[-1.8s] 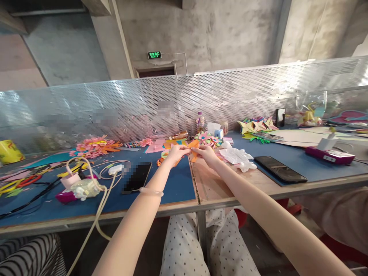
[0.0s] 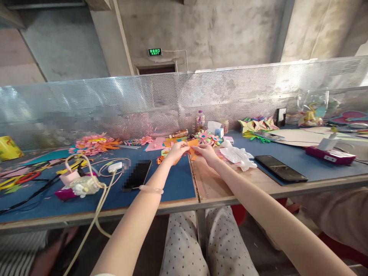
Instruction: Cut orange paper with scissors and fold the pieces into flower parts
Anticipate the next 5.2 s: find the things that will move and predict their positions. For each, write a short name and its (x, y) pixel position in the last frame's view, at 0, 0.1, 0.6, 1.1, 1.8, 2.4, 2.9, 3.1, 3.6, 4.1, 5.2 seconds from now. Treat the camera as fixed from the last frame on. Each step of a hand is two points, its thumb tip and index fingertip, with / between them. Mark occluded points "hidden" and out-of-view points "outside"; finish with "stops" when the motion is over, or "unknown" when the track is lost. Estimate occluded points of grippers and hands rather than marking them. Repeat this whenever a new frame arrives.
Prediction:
folded orange paper: (193, 145) (193, 144) (192, 145) (192, 145) (194, 144) (193, 144) (193, 144) (194, 144) (182, 141) (183, 143) (188, 144)
right hand: (194, 146)/(193, 148) (193, 146)/(194, 150) (196, 143)/(195, 148) (194, 147)/(194, 149) (193, 150)/(193, 153) (191, 152)/(192, 156) (189, 155)/(192, 159) (189, 155)/(193, 160) (201, 145)/(199, 146) (208, 156)/(205, 151) (206, 150)/(205, 146)

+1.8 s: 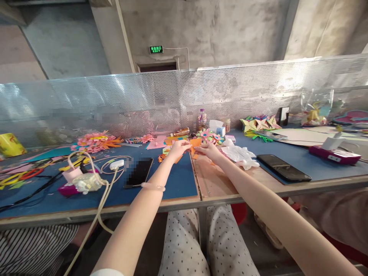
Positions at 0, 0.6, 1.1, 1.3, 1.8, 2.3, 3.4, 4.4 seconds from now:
folded orange paper: (195, 143) (195, 143) (195, 143) (195, 143) (184, 140) (185, 141) (189, 142) (195, 141)
scissors with red and yellow handles: hidden hidden hidden hidden (201, 151) (201, 151) (201, 150) (190, 137)
right hand: (195, 148)/(195, 152) (193, 151)/(193, 155) (191, 153)/(194, 158) (191, 153)/(195, 158) (203, 143)/(201, 145) (209, 154)/(206, 150) (207, 149)/(206, 145) (197, 148)/(195, 142)

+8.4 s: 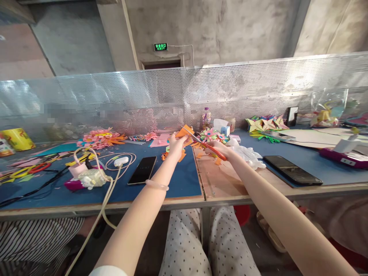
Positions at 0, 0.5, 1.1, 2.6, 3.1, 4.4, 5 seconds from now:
left hand: (188, 135)/(184, 130) (188, 135)/(185, 132) (188, 135)/(186, 132) (186, 136)/(185, 133) (186, 136)/(185, 133) (185, 137)/(185, 135) (186, 141)/(186, 138)

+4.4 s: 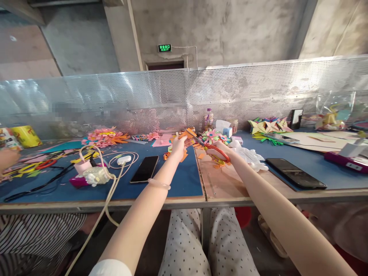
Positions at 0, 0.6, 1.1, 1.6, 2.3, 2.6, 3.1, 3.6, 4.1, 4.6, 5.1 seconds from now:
scissors with red and yellow handles: (206, 146) (208, 146) (216, 140) (212, 141) (208, 143) stops
right hand: (207, 152)/(213, 154) (208, 154)/(212, 156) (208, 139)/(213, 146) unknown

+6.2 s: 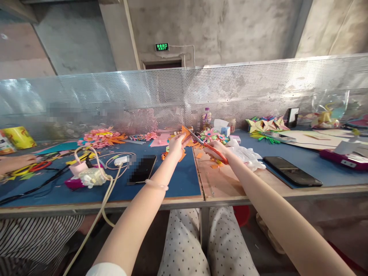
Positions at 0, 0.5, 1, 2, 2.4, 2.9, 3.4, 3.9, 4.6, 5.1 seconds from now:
scissors with red and yellow handles: (204, 143) (204, 144) (204, 143) (203, 143) (203, 143) (203, 144) (206, 145) (210, 137) (222, 134) (218, 134)
right hand: (205, 150)/(208, 154) (205, 150)/(208, 154) (205, 151)/(208, 154) (205, 151)/(208, 154) (205, 151)/(208, 154) (203, 151)/(208, 154) (209, 148)/(212, 147) (208, 143)/(215, 143) (221, 129)/(211, 136) (217, 132)/(210, 140)

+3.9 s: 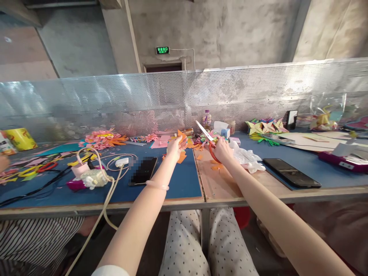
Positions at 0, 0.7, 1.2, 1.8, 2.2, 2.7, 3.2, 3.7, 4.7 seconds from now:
folded orange paper: (182, 138) (185, 139) (183, 140) (181, 145) (181, 145) (181, 145) (186, 145) (195, 148) (197, 150)
scissors with red and yellow handles: (210, 139) (222, 136) (219, 136) (221, 135) (231, 130) (209, 146) (201, 149) (205, 156) (205, 156)
left hand: (182, 136)/(182, 136) (185, 137)/(185, 137) (183, 138)/(183, 137) (201, 156)/(198, 154) (219, 156)/(218, 157) (191, 141)/(191, 141) (192, 147)/(190, 145) (197, 151)/(196, 150) (199, 157)/(200, 149)
right hand: (209, 144)/(216, 144) (221, 132)/(211, 137) (217, 134)/(211, 142) (216, 137)/(216, 142) (227, 132)/(225, 137) (209, 144)/(213, 148) (202, 154)/(206, 154) (200, 141)/(202, 147) (196, 149)/(196, 146)

